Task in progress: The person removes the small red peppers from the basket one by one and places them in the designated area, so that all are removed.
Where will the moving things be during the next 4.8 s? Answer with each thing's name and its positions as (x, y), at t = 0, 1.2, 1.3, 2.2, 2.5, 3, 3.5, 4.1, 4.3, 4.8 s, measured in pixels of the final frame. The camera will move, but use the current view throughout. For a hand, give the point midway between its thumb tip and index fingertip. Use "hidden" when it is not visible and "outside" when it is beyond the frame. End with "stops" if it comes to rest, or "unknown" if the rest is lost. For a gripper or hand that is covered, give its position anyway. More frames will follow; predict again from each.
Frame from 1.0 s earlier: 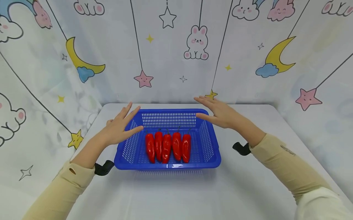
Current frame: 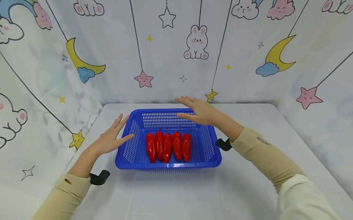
right hand: (178, 108) (165, 112) (164, 113) (157, 120) (156, 123) (152, 129) (149, 135) (148, 140) (148, 141) (146, 142)

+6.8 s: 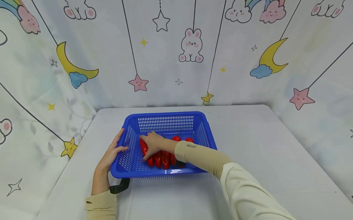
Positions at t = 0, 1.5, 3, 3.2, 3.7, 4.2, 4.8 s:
small red pepper: (146, 151) (147, 137) (164, 132) (168, 131) (176, 129) (188, 129) (198, 128)
right hand: (141, 148) (143, 136) (161, 131) (164, 129) (172, 128) (183, 126) (194, 124)

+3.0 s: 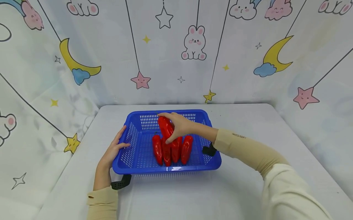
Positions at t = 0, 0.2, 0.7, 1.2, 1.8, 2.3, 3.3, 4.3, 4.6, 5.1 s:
small red pepper: (166, 130) (170, 129) (178, 127) (189, 128) (200, 127) (209, 126) (222, 127) (227, 132) (226, 135) (224, 137)
right hand: (162, 129) (166, 127) (174, 126) (185, 124) (196, 122) (205, 122) (221, 122) (225, 127) (225, 130) (223, 133)

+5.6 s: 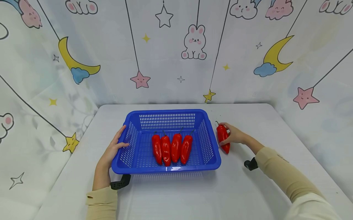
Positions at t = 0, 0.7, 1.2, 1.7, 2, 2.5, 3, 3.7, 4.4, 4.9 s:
right hand: (222, 134) (221, 135) (221, 135) (224, 132) (225, 129) (227, 123) (224, 118) (214, 115) (202, 114) (190, 116)

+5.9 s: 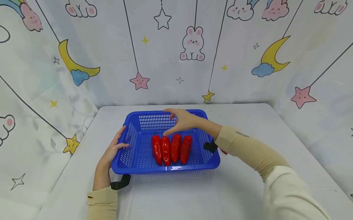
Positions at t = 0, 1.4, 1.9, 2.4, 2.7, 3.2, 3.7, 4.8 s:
small red pepper: (157, 150) (157, 150) (157, 150) (157, 150) (157, 150) (155, 151) (154, 151) (154, 142)
right hand: (164, 123) (151, 131) (149, 137) (149, 142) (149, 144) (150, 148) (149, 150) (149, 140)

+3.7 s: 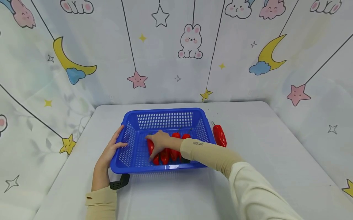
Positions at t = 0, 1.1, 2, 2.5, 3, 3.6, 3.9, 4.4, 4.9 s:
small red pepper: (153, 150) (153, 141) (161, 132) (168, 126) (178, 122) (189, 121) (194, 122) (202, 119) (212, 119)
right hand: (147, 149) (148, 139) (155, 130) (163, 124) (173, 120) (185, 118) (189, 118) (198, 115) (208, 115)

